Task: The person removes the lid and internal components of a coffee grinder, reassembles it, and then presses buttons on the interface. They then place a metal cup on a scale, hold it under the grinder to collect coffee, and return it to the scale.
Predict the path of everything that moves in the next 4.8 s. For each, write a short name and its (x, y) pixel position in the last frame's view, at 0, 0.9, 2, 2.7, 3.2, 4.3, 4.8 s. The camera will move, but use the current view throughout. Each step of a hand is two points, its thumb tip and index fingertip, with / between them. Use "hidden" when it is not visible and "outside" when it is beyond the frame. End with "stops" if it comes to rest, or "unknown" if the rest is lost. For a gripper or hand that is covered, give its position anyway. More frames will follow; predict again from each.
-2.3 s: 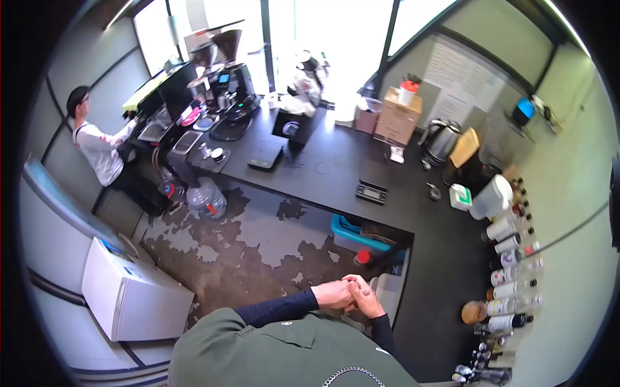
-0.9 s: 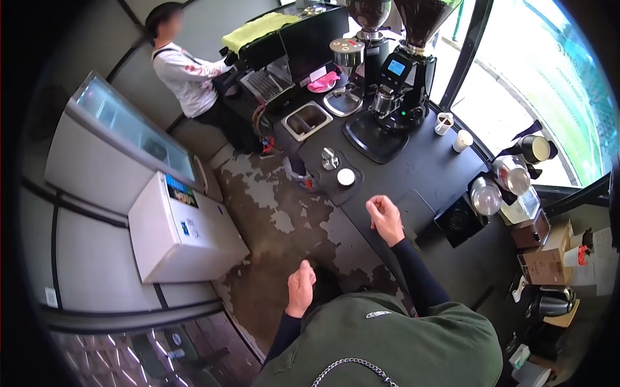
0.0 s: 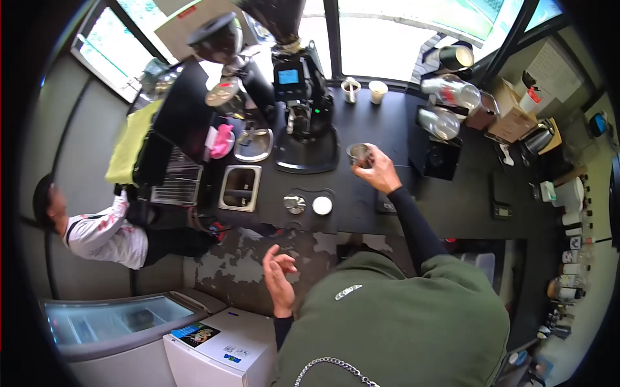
small metal dosing cup: (359, 156) hidden (390, 181) stops
round silver grinder lid with buttons and red display: (222, 92) (222, 92) (225, 89) (225, 90) (223, 90) (234, 94) (252, 105)
left hand: (270, 262)/(276, 246) (238, 83)/(216, 74) (241, 90)/(222, 75) (239, 94)/(223, 76) (239, 94)/(223, 77) (231, 97)/(229, 85) (249, 119)/(247, 104)
right hand: (354, 169)/(365, 144) (335, 128)/(337, 121) (269, 47)/(260, 53) (266, 52)/(261, 52) (266, 49)/(258, 54) (249, 88)/(256, 96) (246, 109)/(263, 105)

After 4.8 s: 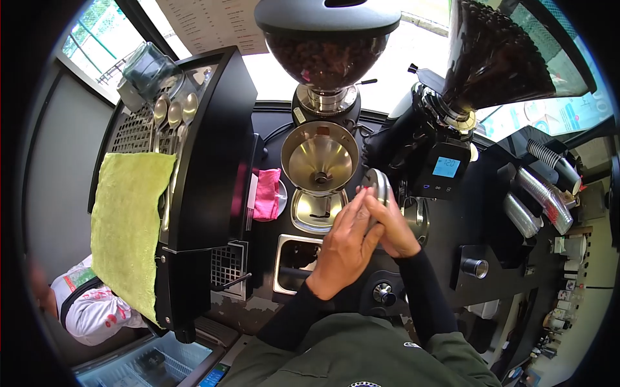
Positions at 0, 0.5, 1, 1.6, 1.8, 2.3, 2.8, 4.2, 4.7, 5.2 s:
round silver grinder lid with buttons and red display: (376, 193) (361, 177) (363, 160) hidden hidden hidden hidden hidden hidden hidden
left hand: (383, 228)/(373, 192) (338, 173)/(281, 126) (348, 187)/(284, 118) (340, 181)/(288, 116) unknown
right hand: (365, 198)/(369, 174) (339, 189)/(365, 151) (369, 165)/(389, 141) (335, 143)/(336, 119) (334, 144)/(336, 121) (335, 147)/(336, 122) (336, 147)/(335, 121) (340, 120)/(347, 118) stops

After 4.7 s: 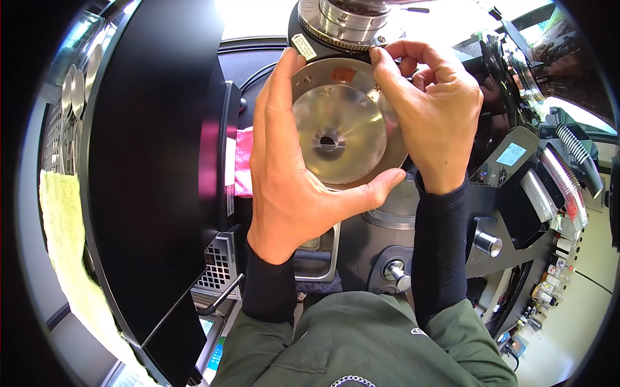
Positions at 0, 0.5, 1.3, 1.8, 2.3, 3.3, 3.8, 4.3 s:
right hand: (378, 60)/(387, 58) (377, 58)/(388, 56) (372, 57)/(388, 54) (369, 57)/(388, 56) (364, 57)/(388, 57) (353, 55)/(390, 58) (382, 46)/(394, 56) (436, 18)/(408, 3)

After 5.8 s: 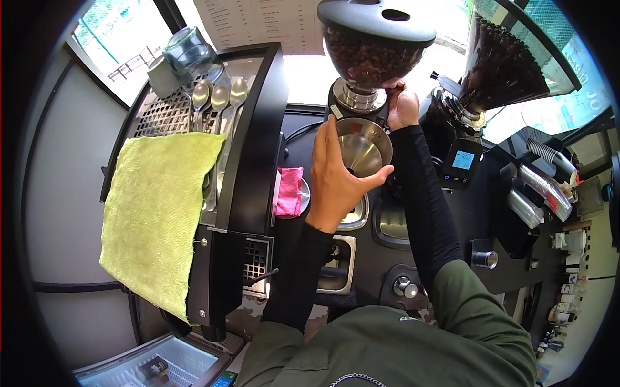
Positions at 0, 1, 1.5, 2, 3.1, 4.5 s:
right hand: (401, 80)/(398, 81) (409, 74)/(400, 88) (405, 66)/(377, 68) (395, 87)/(380, 88) (368, 117)/(386, 104) (364, 117)/(388, 104)

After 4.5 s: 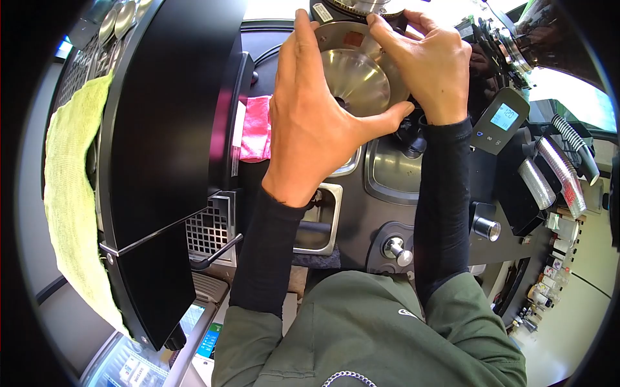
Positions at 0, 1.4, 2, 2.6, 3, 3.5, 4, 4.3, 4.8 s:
right hand: (370, 24)/(407, 15) outside outside outside outside outside (381, 21)/(400, 6) stops

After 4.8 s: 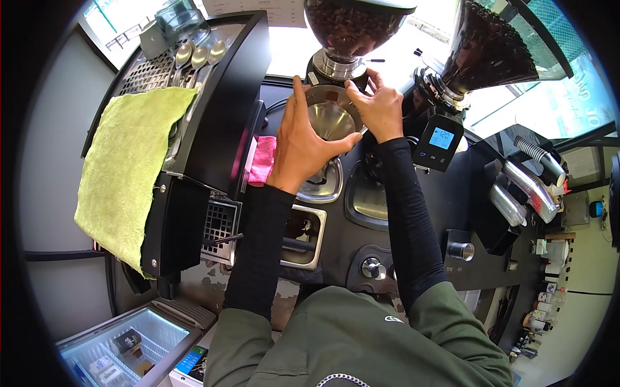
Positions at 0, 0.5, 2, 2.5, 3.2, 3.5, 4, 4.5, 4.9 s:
left hand: (354, 139)/(294, 76) (355, 139)/(295, 76) (355, 139)/(293, 77) (356, 136)/(291, 74) (355, 137)/(307, 82) (348, 130)/(314, 85) (369, 205)/(337, 167) (405, 374)/(411, 352) (385, 350)/(379, 342)
right hand: (347, 84)/(365, 74) (346, 84)/(366, 70) (340, 82)/(368, 71) (343, 79)/(360, 72) (340, 89)/(353, 87) (360, 109)/(382, 91) (452, 303)/(442, 297) (402, 351)/(385, 344) (391, 332)/(384, 332)

